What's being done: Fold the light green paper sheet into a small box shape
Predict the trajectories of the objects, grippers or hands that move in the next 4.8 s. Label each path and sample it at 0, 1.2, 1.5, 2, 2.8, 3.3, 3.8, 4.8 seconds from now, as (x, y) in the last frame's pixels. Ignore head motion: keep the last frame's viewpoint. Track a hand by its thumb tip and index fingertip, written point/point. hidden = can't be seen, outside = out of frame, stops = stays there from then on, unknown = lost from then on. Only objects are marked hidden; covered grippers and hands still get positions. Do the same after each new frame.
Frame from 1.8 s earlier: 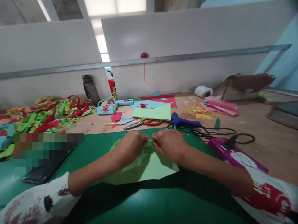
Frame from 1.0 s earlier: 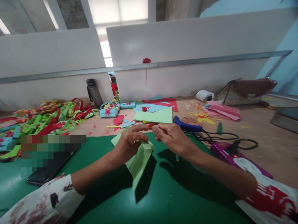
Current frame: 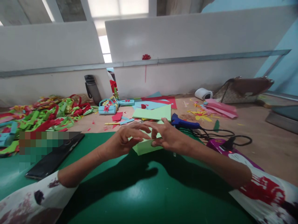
light green folded paper sheet: (148, 141) (141, 142) (140, 143) (140, 143) (144, 143) (143, 138) stops
left hand: (143, 139)/(152, 143) (136, 156)/(135, 156) (136, 156)/(136, 156) (136, 156)/(135, 157) (136, 153)/(137, 156) (137, 153)/(136, 154) (140, 154)/(138, 156) (141, 154)/(139, 155)

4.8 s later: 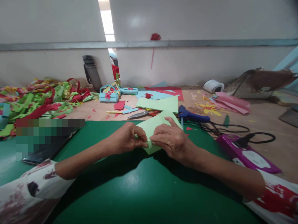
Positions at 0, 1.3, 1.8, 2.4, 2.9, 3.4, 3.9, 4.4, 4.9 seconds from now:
left hand: (148, 147)/(146, 147) (148, 147)/(146, 147) (148, 146)/(146, 147) (149, 147)/(146, 148) (150, 144)/(149, 144) (148, 142)/(151, 146) (145, 135)/(144, 140) (147, 135)/(146, 140) (149, 142)/(149, 144)
right hand: (156, 138)/(153, 145) (159, 139)/(153, 143) (157, 138)/(153, 145) (157, 137)/(157, 147) (158, 137)/(156, 143) (163, 140)/(159, 143) (166, 123)/(167, 127) (163, 133)/(165, 139) (161, 141)/(163, 144)

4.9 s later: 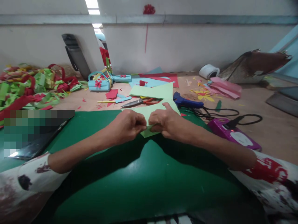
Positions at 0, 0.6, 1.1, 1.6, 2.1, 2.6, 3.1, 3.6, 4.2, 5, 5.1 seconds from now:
light green folded paper sheet: (147, 117) (141, 115) (140, 114) (140, 115) (143, 114) (141, 115) (140, 116) (140, 115) (140, 114) (142, 115) (142, 116)
left hand: (143, 129)/(142, 131) (137, 134)/(133, 141) (142, 140)/(139, 141) (145, 142)/(142, 142) (142, 138)/(138, 141) (143, 143)/(142, 142) (142, 141)/(139, 142) (145, 142)/(142, 144) (144, 143)/(142, 146) (140, 139)/(142, 142) (138, 137)/(140, 141)
right hand: (155, 127)/(157, 130) (156, 131)/(154, 136) (156, 131)/(152, 134) (159, 128)/(154, 132) (160, 135)/(148, 130) (158, 138)/(148, 130) (158, 141)/(148, 129) (159, 141)/(148, 130) (159, 140)/(148, 130) (160, 137)/(147, 131) (160, 136)/(146, 130)

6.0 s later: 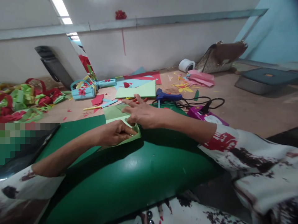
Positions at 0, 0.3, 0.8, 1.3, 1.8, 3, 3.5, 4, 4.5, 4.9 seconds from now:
light green folded paper sheet: (120, 121) (121, 125) (121, 125) (121, 125) (120, 126) (121, 126) (120, 127) (124, 118) (120, 109) (121, 107)
left hand: (132, 139)/(126, 144) (138, 137)/(127, 140) (138, 138)/(126, 142) (137, 140)/(125, 143) (138, 139)/(125, 142) (136, 141)/(124, 144) (135, 143)/(125, 146) (121, 119)/(127, 123) (106, 125)/(112, 124) (112, 123)/(117, 123)
right hand: (137, 120)/(135, 125) (131, 122)/(135, 126) (133, 120)/(136, 125) (133, 120)/(135, 125) (132, 121)/(134, 126) (133, 119)/(132, 124) (133, 119)/(134, 124) (141, 116)/(134, 121) (137, 116)/(133, 116) (133, 115)/(132, 116)

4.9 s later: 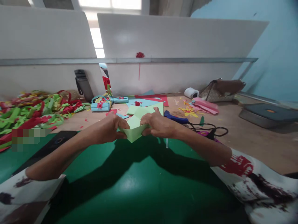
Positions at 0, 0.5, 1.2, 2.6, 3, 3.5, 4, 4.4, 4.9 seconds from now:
light green folded paper sheet: (136, 124) (137, 127) (137, 113) (137, 123) (138, 123) (137, 123) (140, 116) (141, 119) (140, 120)
left hand: (128, 137)/(131, 137) (129, 131)/(133, 123) (135, 122)/(130, 122) (134, 130)/(132, 138) (132, 131)/(131, 141) (133, 131)/(131, 133) (136, 131)/(135, 139) (134, 130)/(132, 141) (135, 133)/(133, 141)
right hand: (145, 133)/(145, 133) (146, 131)/(145, 130) (144, 120)/(146, 122) (143, 126)/(140, 129) (144, 126)/(142, 130) (143, 128)/(145, 133) (135, 131)/(135, 134) (135, 131)/(133, 134) (133, 133)/(137, 140)

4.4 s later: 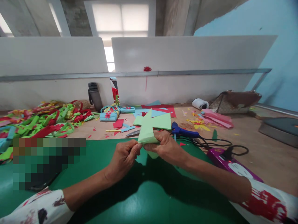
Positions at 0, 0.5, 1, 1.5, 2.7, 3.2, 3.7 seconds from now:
light green folded paper sheet: (148, 133) (147, 133) (147, 137) (146, 135) (143, 141) (143, 146) (143, 148)
left hand: (140, 144)/(139, 156) (142, 147)/(139, 156) (140, 147)/(137, 158) (139, 148)/(137, 156) (129, 145)/(130, 147) (145, 156)/(147, 160) (140, 164)/(145, 167)
right hand: (142, 146)/(140, 149) (140, 148)/(143, 155) (140, 147)/(147, 156) (142, 148)/(150, 158) (156, 151)/(157, 152) (149, 151)/(151, 153) (159, 167)/(157, 169)

